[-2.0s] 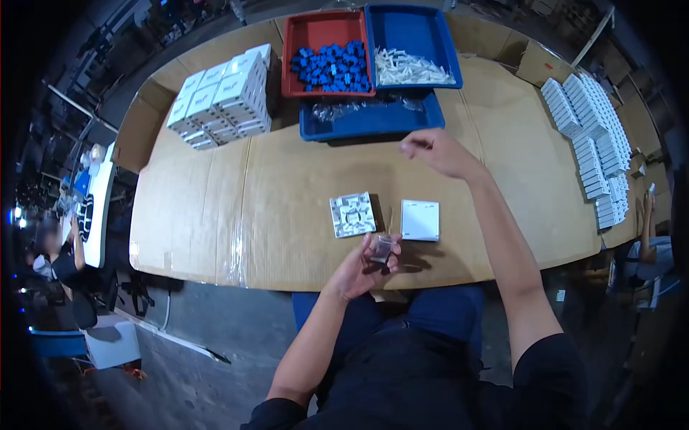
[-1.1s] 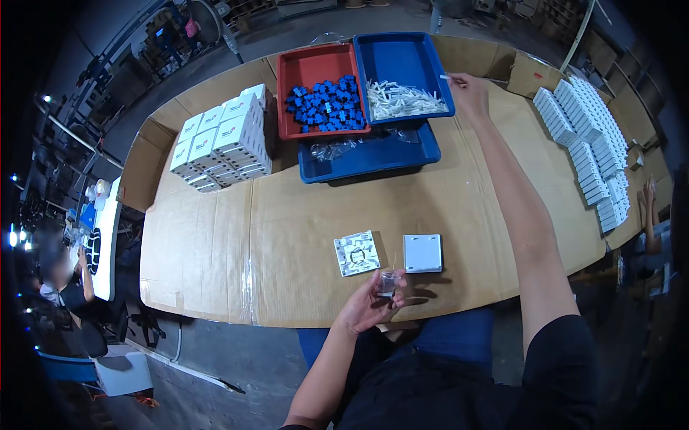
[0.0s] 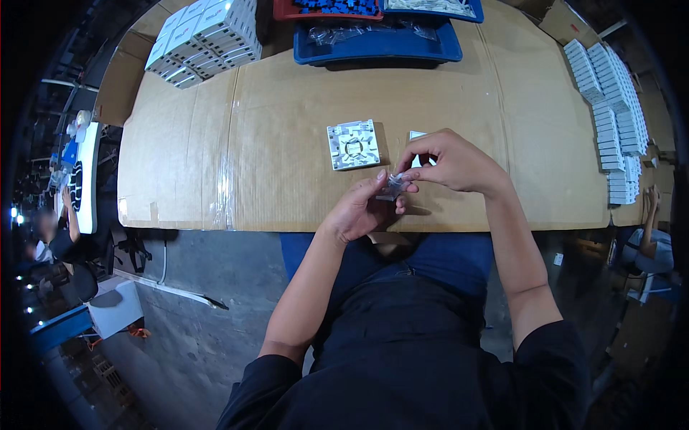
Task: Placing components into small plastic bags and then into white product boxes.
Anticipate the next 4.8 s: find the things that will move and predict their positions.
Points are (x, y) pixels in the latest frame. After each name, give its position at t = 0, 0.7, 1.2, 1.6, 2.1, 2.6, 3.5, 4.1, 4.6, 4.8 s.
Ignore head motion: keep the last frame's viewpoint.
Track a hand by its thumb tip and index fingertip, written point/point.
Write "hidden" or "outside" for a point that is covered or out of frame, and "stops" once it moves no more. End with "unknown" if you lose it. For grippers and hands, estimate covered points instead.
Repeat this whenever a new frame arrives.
small clear plastic bag: (392, 188) (389, 187) (387, 187) (386, 187) (365, 152) (388, 183) (394, 182) (385, 165) (395, 132) (397, 137)
small white plastic part: (398, 177) (391, 179) (387, 190) (383, 197) (368, 167) hidden hidden hidden (393, 147) (392, 153)
thin translucent sleeve rod: hidden hidden hidden hidden hidden hidden hidden (462, 19) (451, 91) (449, 103)
left hand: (379, 168)/(406, 175) (378, 171)/(400, 174) (377, 169)/(398, 179) (371, 170)/(403, 173) (339, 141)/(364, 122) (370, 167)/(396, 164) (381, 163)/(410, 166) (366, 149)/(401, 146) (366, 110)/(409, 107) (375, 118)/(401, 109)
right hand: (409, 179)/(402, 170) (394, 179)/(388, 182) (389, 185)/(388, 199) (405, 147)/(399, 150) (429, 131)/(417, 134) (440, 83)/(436, 85) (404, 1)/(408, 4) (475, 26)/(466, 27) (477, 94)/(475, 86) (478, 105)/(476, 97)

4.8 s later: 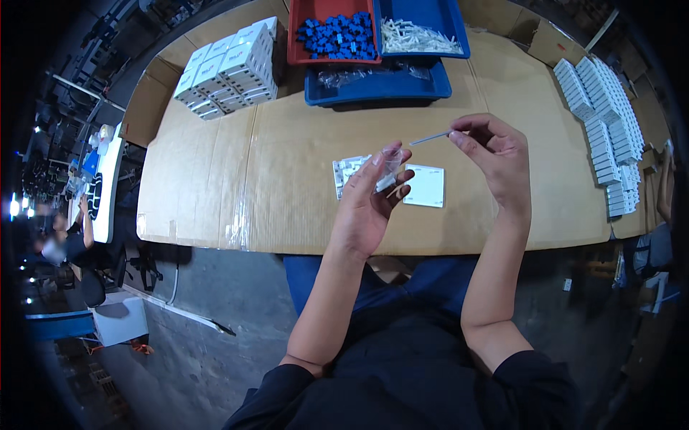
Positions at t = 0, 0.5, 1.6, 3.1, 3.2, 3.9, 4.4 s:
small clear plastic bag: (389, 170) (378, 166) (388, 177) (411, 198) (411, 197) (414, 185) (409, 176)
thin translucent sleeve rod: (431, 138) (434, 134) (425, 136) (416, 189) (416, 189) hidden hidden
left hand: (369, 154)/(393, 146) (379, 182)/(396, 153) (393, 197)/(405, 158) (396, 179)/(424, 183) (397, 179)/(423, 183) (396, 181)/(423, 183) (405, 185)/(416, 179)
right hand: (455, 137)/(453, 130) (460, 135)/(458, 128) (450, 135)/(449, 132) (418, 186)/(417, 180) (418, 187)/(417, 181) (419, 186)/(418, 184) (419, 167)/(419, 154)

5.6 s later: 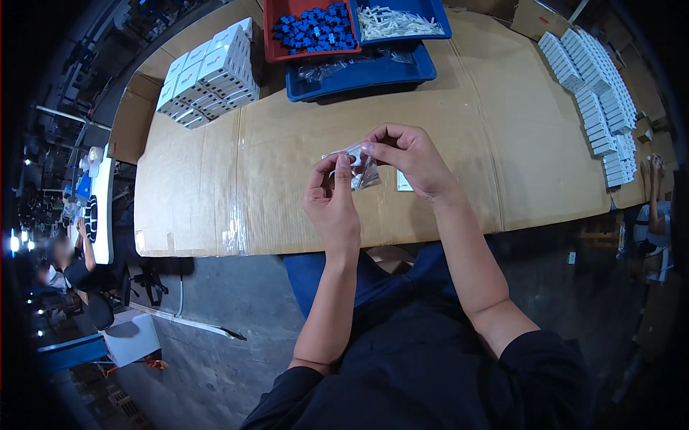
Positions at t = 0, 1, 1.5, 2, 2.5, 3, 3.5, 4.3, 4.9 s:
small clear plastic bag: (361, 168) (356, 168) (360, 168) (356, 162) (380, 165) (376, 166) (368, 170) (366, 165) (360, 161)
left hand: (342, 159)/(344, 155) (345, 162)/(346, 156) (350, 160)/(350, 156) (341, 161)/(352, 159) (366, 172)/(372, 163) (360, 171)/(359, 167) (356, 172)/(354, 170) (352, 168)/(349, 163) (360, 176)/(354, 160)
right hand: (367, 147)/(363, 147) (360, 154)/(357, 153) (363, 155)/(362, 154) (371, 160)/(367, 157) (401, 165)/(391, 161) (391, 167)/(385, 159) (381, 174)/(373, 155) (376, 165)/(368, 143) (375, 161)/(366, 146)

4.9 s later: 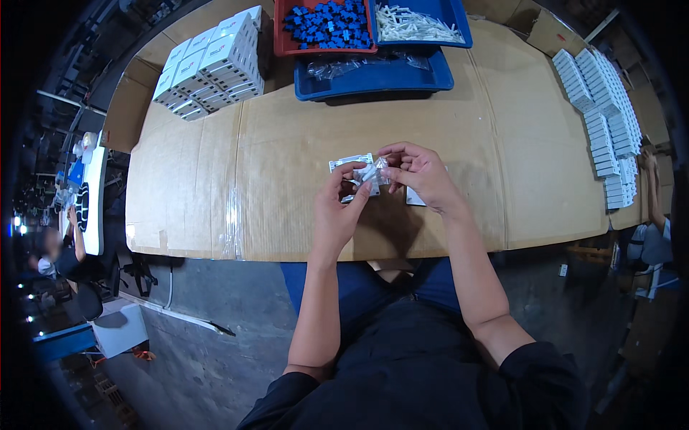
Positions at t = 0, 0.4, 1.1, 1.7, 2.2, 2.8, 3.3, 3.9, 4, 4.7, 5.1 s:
small clear plastic bag: (371, 172) (360, 169) (353, 182) stops
blue plastic connector: hidden hidden hidden hidden hidden hidden hidden (316, 8) (314, 6) (489, 39) (508, 57)
left hand: (368, 186)/(363, 169) (352, 182)/(350, 169) (341, 186)/(339, 179) (343, 209)/(342, 188) (344, 210)/(342, 189) (347, 210)/(342, 190) (354, 207)/(334, 163) (356, 209)/(337, 168) (356, 209)/(337, 168) (348, 205)/(331, 166) (347, 202)/(330, 163)
right hand: (385, 172)/(377, 155) (375, 173)/(366, 158) (368, 181)/(366, 174) (373, 179)/(374, 175) (372, 180)/(374, 176) (370, 177)/(371, 174) (318, 22)/(313, 17) (311, 9)/(311, 3) (314, 7)/outside (509, 45)/(503, 31) (520, 76)/(518, 36)

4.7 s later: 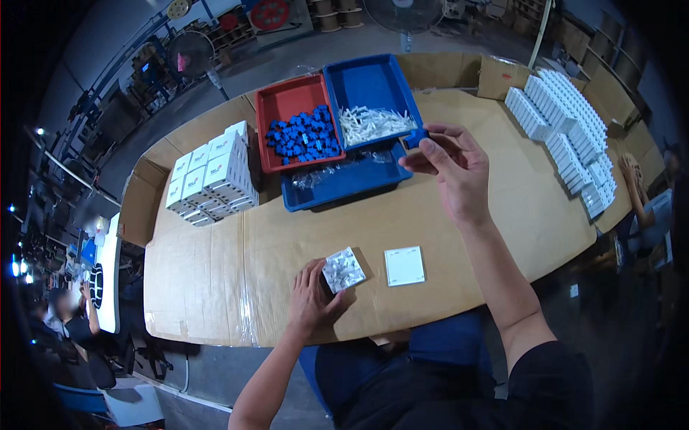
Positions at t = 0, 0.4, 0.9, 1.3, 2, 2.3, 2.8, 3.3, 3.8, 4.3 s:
small clear plastic bag: (343, 271) (343, 271) (343, 271) (343, 271) (343, 271) (343, 271) (343, 271) (343, 271) (340, 273) (336, 288)
open white box base: (343, 270) (343, 270) (343, 270) (343, 270) (343, 270) (343, 270) (343, 270) (339, 265) (338, 274) (338, 288)
white square box lid: (405, 266) (405, 266) (405, 266) (405, 266) (405, 266) (405, 266) (405, 266) (399, 269) (407, 246) (404, 248)
blue plastic connector: (416, 137) (428, 153) (365, 233) (335, 251) (327, 262) (329, 263) (332, 251) (332, 251) (336, 261) (358, 292)
left hand: (341, 294)/(322, 263) (340, 291)/(320, 261) (343, 288)/(310, 253) (342, 289)/(315, 258) (344, 289)/(316, 257) (344, 289)/(316, 257) (339, 289)/(316, 256) (351, 293)/(317, 257) (348, 285)/(314, 255) (308, 281)/(339, 261)
right hand: (426, 142)/(423, 127) (433, 171)/(429, 133) (366, 241)/(357, 222) (341, 261)/(333, 244) (333, 267)/(324, 257) (336, 268)/(330, 259) (350, 266)/(340, 252) (417, 283)/(412, 263) (419, 239)/(421, 223) (402, 249)/(397, 223)

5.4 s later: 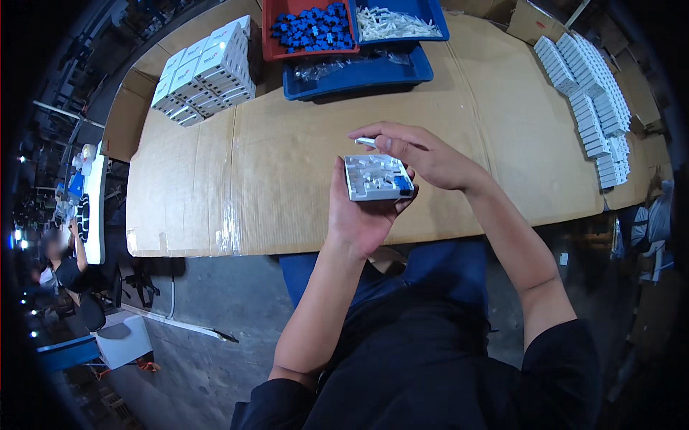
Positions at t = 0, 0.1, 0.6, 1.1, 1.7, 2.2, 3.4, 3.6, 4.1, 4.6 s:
small clear plastic bag: (376, 176) (374, 176) (385, 178) (389, 180) (389, 180) (384, 173) (385, 184) (385, 185) (388, 183) (390, 179)
open white box base: (378, 177) (376, 178) (388, 180) (394, 183) (394, 183) (388, 175) (388, 185) (389, 187) (390, 185) (392, 182)
white square box lid: (371, 143) (368, 143) (368, 155) (370, 159) (374, 157) (378, 148) (371, 163) (371, 165) (376, 161) (379, 157)
blue plastic connector: (402, 184) (400, 182) (410, 185) (413, 186) (412, 190) (407, 184) (409, 193) (408, 194) (409, 196) (407, 191)
left hand: (339, 160)/(384, 154) (340, 158)/(383, 151) (358, 153)/(392, 146) (367, 157)/(399, 152) (363, 154)/(400, 154) (357, 156)/(393, 149) (359, 162)/(394, 157) (362, 162)/(395, 161) stops
right hand: (379, 141)/(354, 140) (377, 144)/(354, 142) (377, 157)/(362, 152) (378, 161)/(366, 160) (381, 154)/(382, 176) (388, 145)/(368, 149) (379, 167)/(366, 164) (380, 168)/(367, 164) (384, 164)/(372, 161) (387, 159)/(373, 161)

